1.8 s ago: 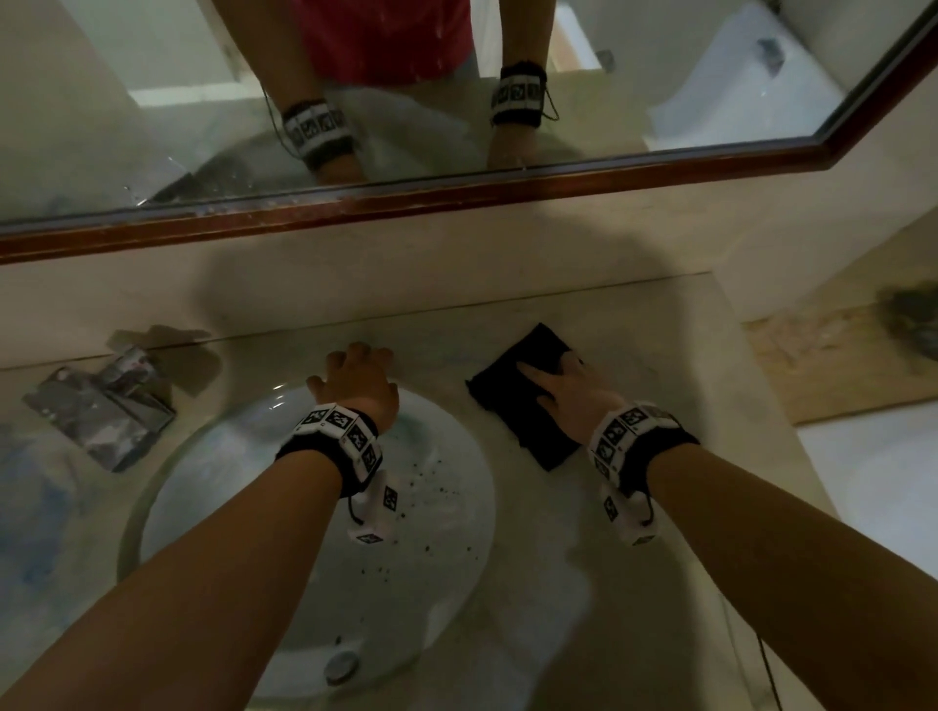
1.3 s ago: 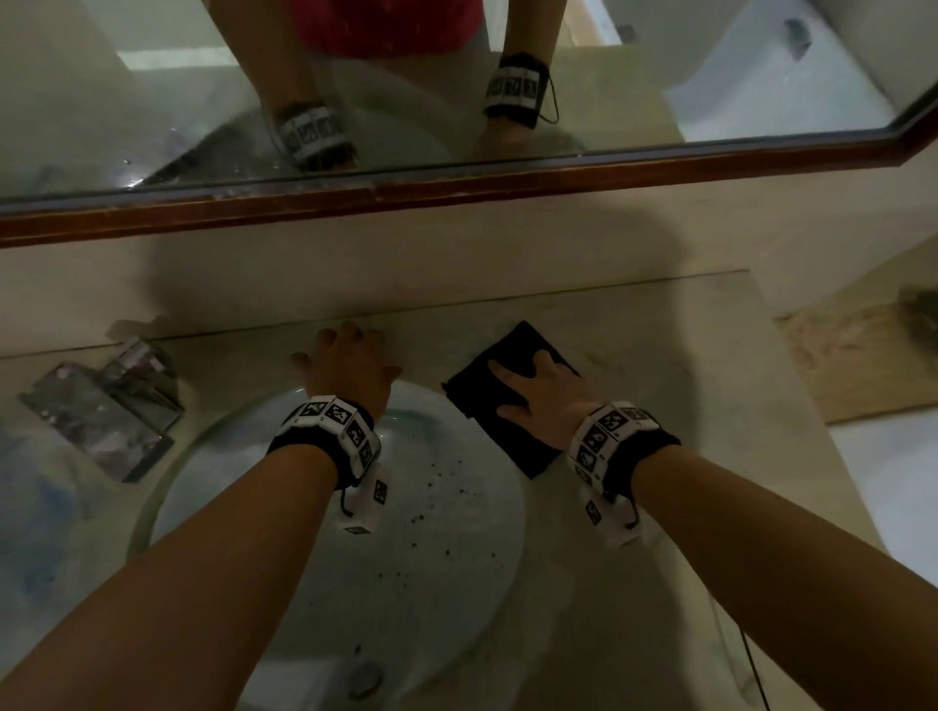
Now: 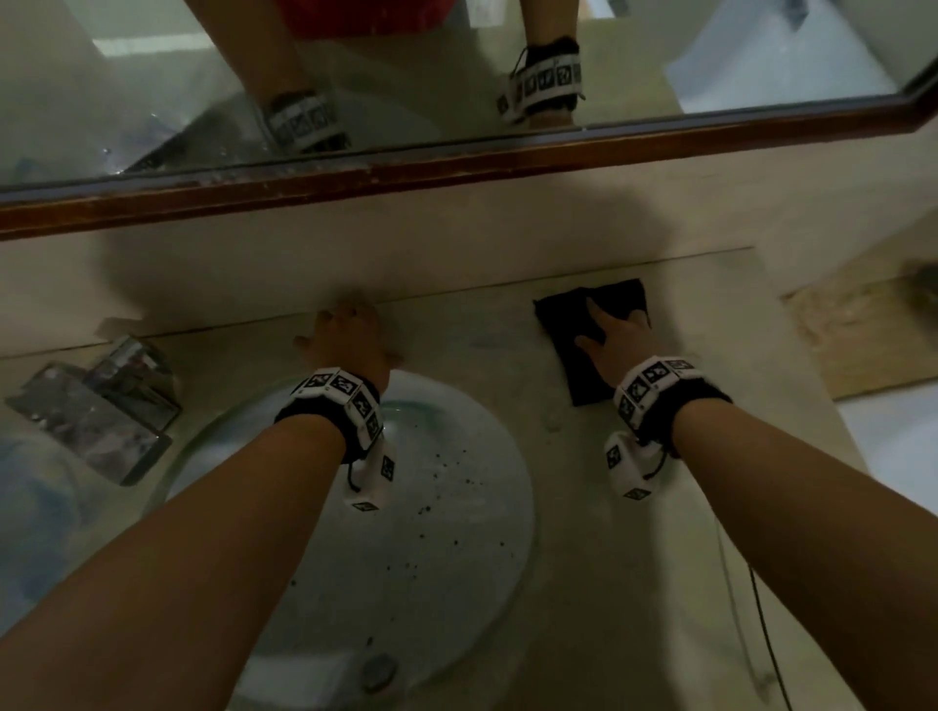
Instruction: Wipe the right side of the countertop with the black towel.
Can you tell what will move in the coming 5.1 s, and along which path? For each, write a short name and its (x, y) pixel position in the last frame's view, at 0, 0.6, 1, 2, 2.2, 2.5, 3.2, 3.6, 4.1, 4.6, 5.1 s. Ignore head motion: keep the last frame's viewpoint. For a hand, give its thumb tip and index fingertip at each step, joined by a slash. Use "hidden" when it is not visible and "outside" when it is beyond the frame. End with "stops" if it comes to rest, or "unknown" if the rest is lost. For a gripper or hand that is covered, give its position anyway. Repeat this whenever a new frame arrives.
black folded towel: (595, 337) (472, 366) (506, 360) (494, 317) (496, 352) (492, 362) (477, 337) (511, 333) (648, 306) (741, 317) (760, 382)
left hand: (398, 355)/(368, 321) (393, 357)/(369, 331) (401, 357)/(370, 321) (400, 355)/(368, 319) (403, 355)/(367, 314) (402, 356)/(368, 313) (403, 355)/(369, 322) (417, 359)/(398, 332) (552, 391)/(523, 352) (574, 419)/(535, 362) (592, 453)/(575, 406)
right hand: (578, 333)/(590, 296) (460, 380)/(457, 332) (500, 373)/(515, 340) (488, 321)/(504, 294) (492, 359)/(505, 335) (476, 373)/(496, 338) (471, 357)/(467, 310) (500, 362)/(494, 314) (629, 330)/(633, 282) (720, 341)/(724, 294) (733, 411)/(735, 353)

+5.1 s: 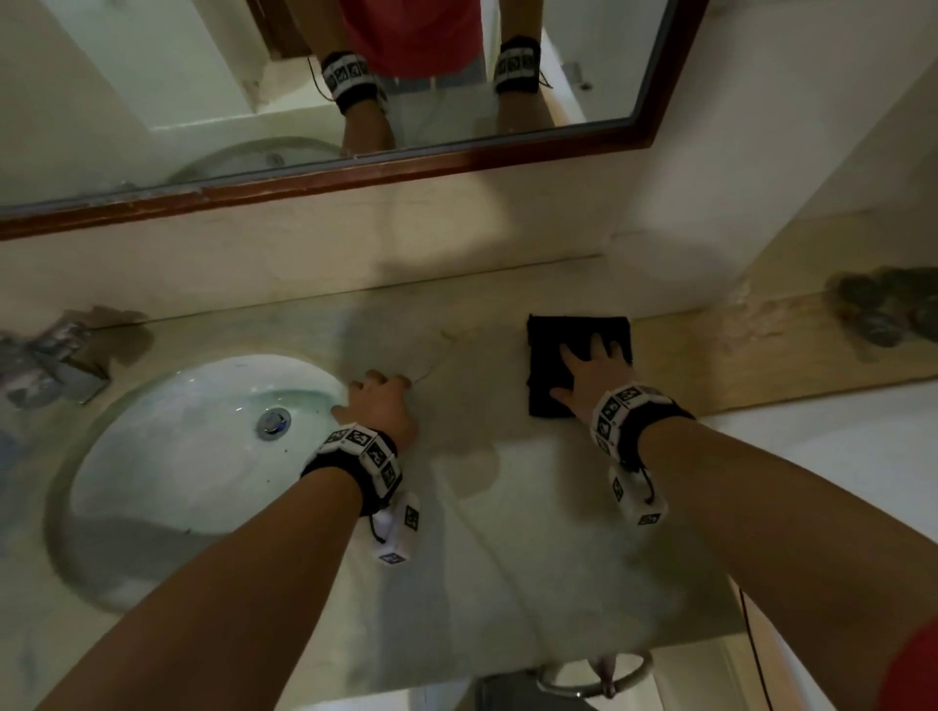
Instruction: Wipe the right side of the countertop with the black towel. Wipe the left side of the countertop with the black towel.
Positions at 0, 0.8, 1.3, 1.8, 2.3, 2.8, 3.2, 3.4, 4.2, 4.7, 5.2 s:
black folded towel: (579, 365) (512, 483) (492, 404) (380, 442) (428, 512) (385, 624) (390, 629) (390, 629) (246, 675) (101, 700) (40, 691)
left hand: (410, 418)/(408, 382) (357, 541)/(360, 511) (353, 513)/(359, 507) (344, 531)/(342, 514) (335, 586)/(343, 550) (331, 649)/(347, 600) (418, 648)/(416, 587) (426, 651)/(424, 585) (278, 696)/(277, 630) outside/(135, 652) (70, 706)/(76, 644)
right hand: (551, 390)/(563, 342) (480, 512)/(497, 450) (463, 428)/(477, 380) (362, 471)/(349, 442) (409, 542)/(417, 482) (369, 665)/(377, 590) (471, 629)/(468, 565) (491, 644)/(479, 574) (337, 672)/(346, 599) (264, 682)/(304, 590) (262, 682)/(334, 576)

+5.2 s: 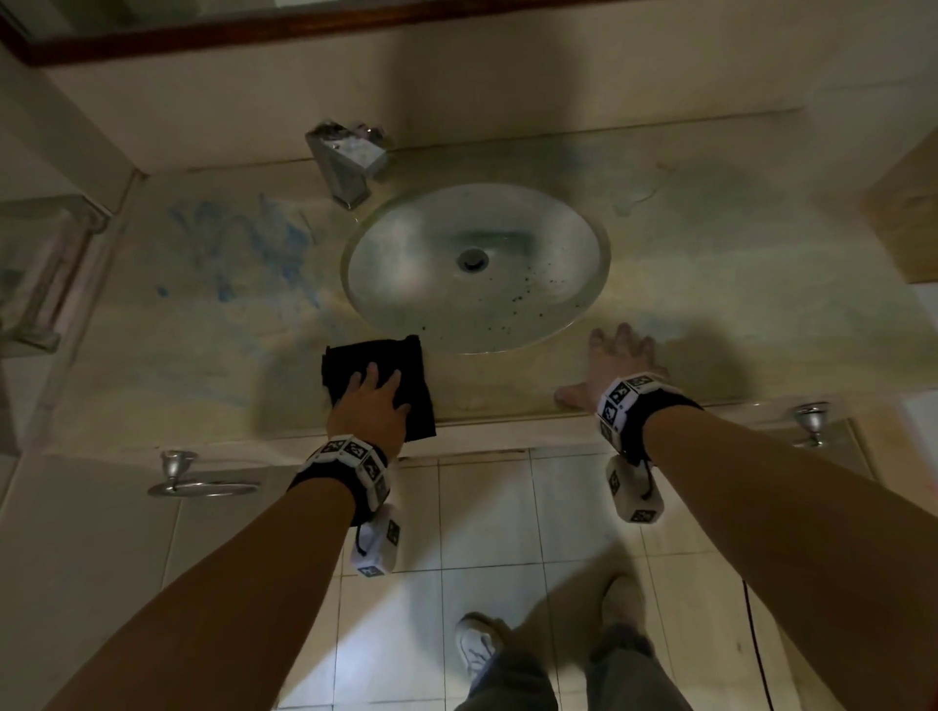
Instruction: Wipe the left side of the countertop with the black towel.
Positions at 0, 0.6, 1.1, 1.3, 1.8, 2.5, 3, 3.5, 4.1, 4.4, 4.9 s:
black folded towel: (378, 390) (382, 375) (495, 382) (518, 380) (450, 389) (326, 407) (330, 405) (342, 408) (317, 360) (335, 337) (352, 341)
left hand: (405, 399)/(394, 366) (419, 388)/(403, 352) (530, 398)/(519, 357) (553, 398)/(545, 359) (478, 403)/(474, 364) (356, 417)/(347, 380) (359, 413)/(349, 376) (373, 415)/(363, 379) (345, 374)/(345, 337) (360, 353)/(365, 318) (377, 358)/(384, 324)
right hand: (554, 394)/(597, 332) (554, 397)/(598, 332) (555, 393)/(598, 330) (558, 390)/(597, 331) (551, 397)/(591, 333) (438, 413)/(467, 358) (446, 408)/(474, 359) (446, 409)/(475, 360) (428, 410)/(461, 369) (440, 410)/(467, 362) (440, 411)/(468, 364)

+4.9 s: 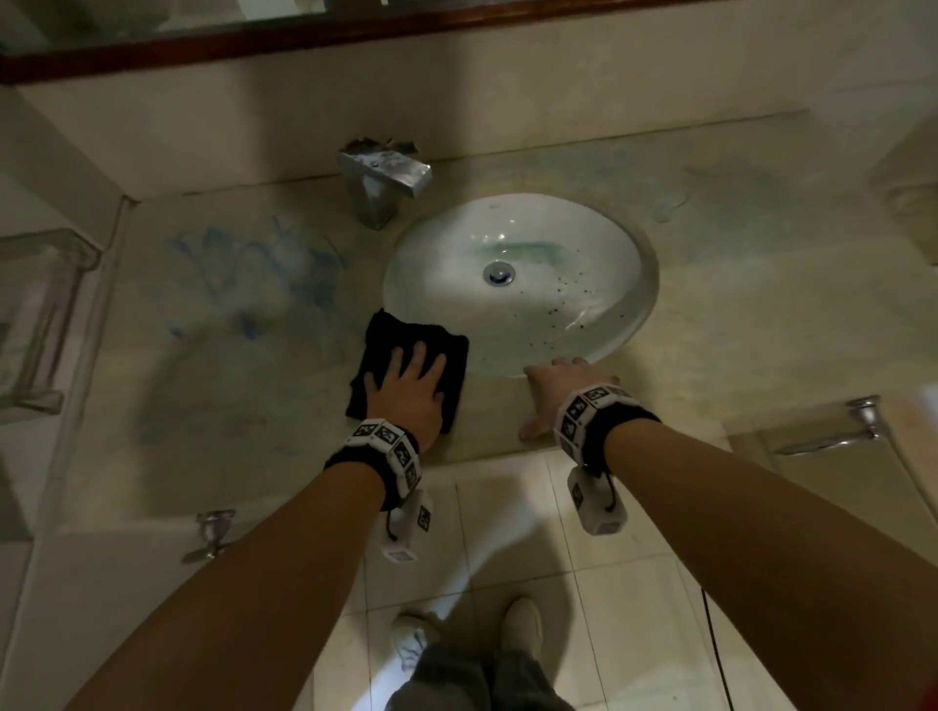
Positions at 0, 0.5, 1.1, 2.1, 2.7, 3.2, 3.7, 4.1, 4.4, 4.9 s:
black folded towel: (409, 372) (376, 420) (210, 459) (331, 427) (154, 466) (135, 464) (208, 445) (173, 439) (147, 423) (135, 383)
left hand: (438, 389)/(440, 351) (408, 436)/(402, 393) (254, 463)/(234, 427) (363, 441)/(354, 399) (196, 471)/(179, 433) (181, 465)/(165, 428) (248, 451)/(239, 409) (217, 444)/(198, 404) (195, 424)/(168, 390) (175, 379)/(133, 362)
right hand: (517, 441)/(532, 387) (448, 432)/(439, 372) (393, 441)/(401, 368) (390, 440)/(399, 362) (348, 431)/(363, 354) (343, 433)/(363, 342) (340, 437)/(365, 356) (332, 405)/(345, 341) (323, 400)/(346, 327) (329, 399)/(345, 318)

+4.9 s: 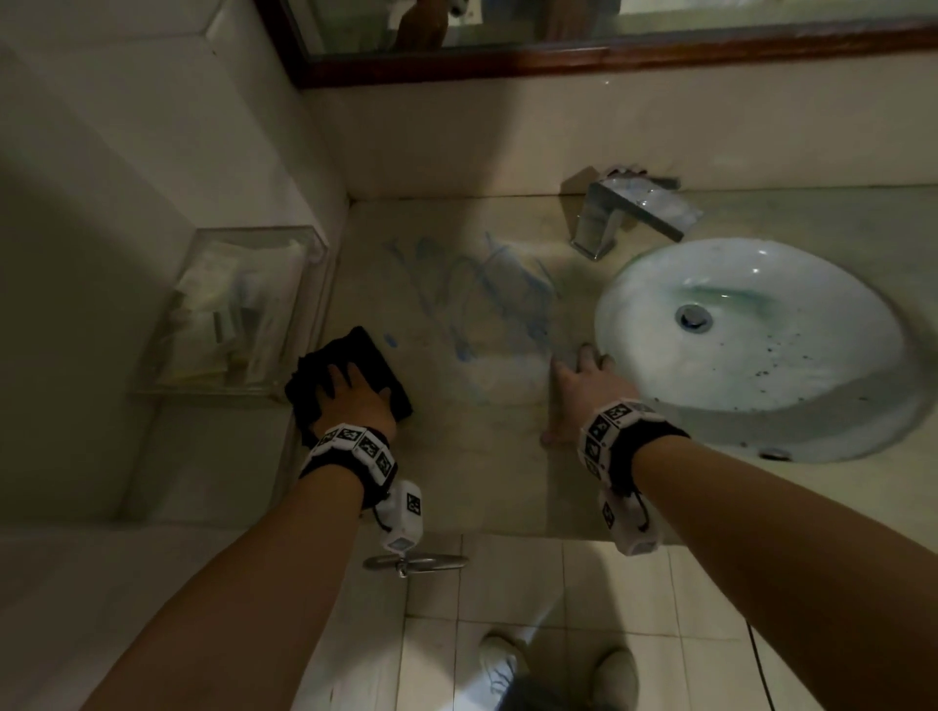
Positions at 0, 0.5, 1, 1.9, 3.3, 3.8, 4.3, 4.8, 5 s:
black folded towel: (349, 386) (362, 351) (468, 356) (396, 389) (584, 390) (503, 431) (435, 422) (381, 351) (376, 330)
left hand: (385, 388)/(347, 363) (399, 364)/(379, 330) (496, 379)/(493, 337) (435, 402)/(417, 365) (617, 413)/(605, 368) (542, 448)/(518, 401) (474, 439)/(450, 393) (416, 368)/(394, 329) (411, 349)/(390, 311)
right hand: (541, 441)/(559, 354) (541, 440)/(557, 353) (539, 442)/(557, 352) (595, 450)/(590, 370) (661, 473)/(679, 421) (662, 474)/(670, 417) (603, 441)/(598, 360) (551, 381)/(578, 298) (549, 380)/(577, 298)

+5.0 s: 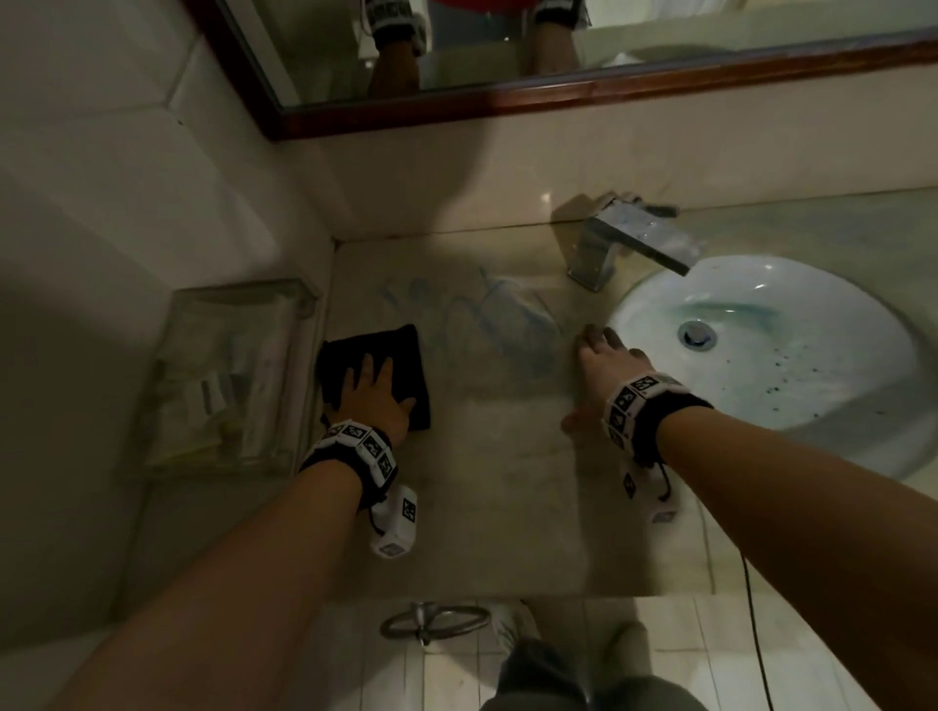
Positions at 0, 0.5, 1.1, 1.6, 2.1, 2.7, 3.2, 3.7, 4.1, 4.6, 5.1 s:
black folded towel: (374, 381) (370, 358) (487, 350) (375, 365) (402, 366) (474, 361) (387, 369) (369, 342) (371, 312) (463, 299) (390, 309)
left hand: (413, 399)/(386, 359) (408, 378)/(389, 337) (520, 375)/(513, 331) (411, 383)/(391, 343) (440, 381)/(424, 342) (508, 383)/(496, 337) (426, 382)/(403, 340) (407, 353)/(382, 314) (409, 322)/(388, 287) (496, 320)/(486, 280) (426, 323)/(406, 287)
right hand: (561, 424)/(581, 334) (560, 427)/(580, 335) (562, 427)/(582, 332) (560, 426)/(580, 333) (560, 425)/(581, 330) (558, 426)/(578, 332) (555, 365)/(569, 335) (509, 280)/(519, 256) (525, 291)/(520, 255) stops

